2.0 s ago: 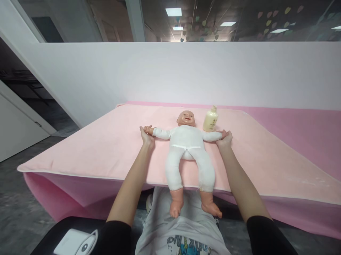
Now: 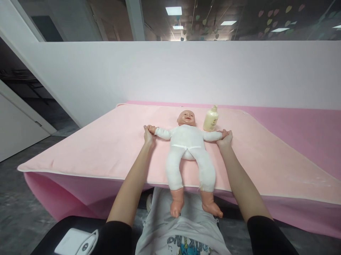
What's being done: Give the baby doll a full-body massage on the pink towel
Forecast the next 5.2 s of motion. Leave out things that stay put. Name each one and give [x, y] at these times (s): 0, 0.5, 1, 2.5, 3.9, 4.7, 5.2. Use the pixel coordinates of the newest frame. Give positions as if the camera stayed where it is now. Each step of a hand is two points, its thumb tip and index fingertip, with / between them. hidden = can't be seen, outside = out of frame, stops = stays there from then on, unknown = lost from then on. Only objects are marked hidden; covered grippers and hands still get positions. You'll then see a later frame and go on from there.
left hand: [144, 125]/[153, 126] [149, 124]/[154, 127] [155, 126]/[154, 127] [155, 125]/[155, 127] [149, 124]/[155, 124] [157, 124]/[157, 121] [162, 126]/[160, 121]

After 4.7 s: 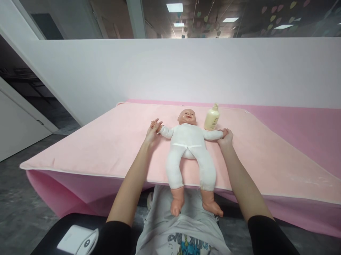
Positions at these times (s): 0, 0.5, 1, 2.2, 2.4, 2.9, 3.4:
left hand: [158, 122]/[157, 119] [163, 125]/[160, 120] [161, 125]/[157, 127] stops

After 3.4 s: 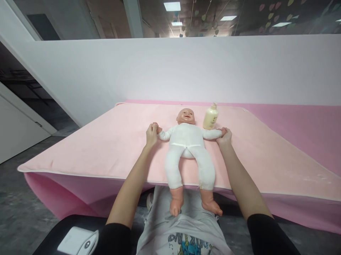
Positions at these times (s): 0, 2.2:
left hand: [155, 124]/[157, 129] [142, 131]/[137, 126]
right hand: [224, 128]/[225, 130] [235, 127]/[236, 127]

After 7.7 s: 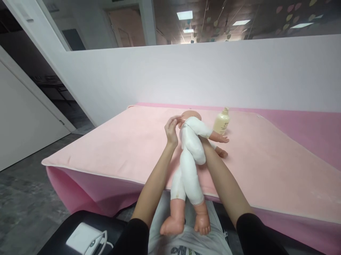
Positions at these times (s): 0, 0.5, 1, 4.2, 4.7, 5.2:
baby doll in white bodysuit: [192, 147] [182, 149] [181, 148] [186, 146] stops
left hand: [175, 121]/[181, 121] [172, 127]/[175, 135] [166, 139]/[169, 143] unknown

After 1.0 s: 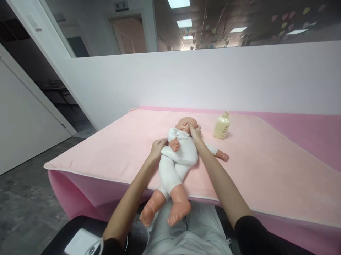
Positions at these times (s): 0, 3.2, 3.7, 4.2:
baby doll in white bodysuit: [182, 152] [188, 149] stops
right hand: [188, 122]/[195, 125] [219, 138]/[219, 136] unknown

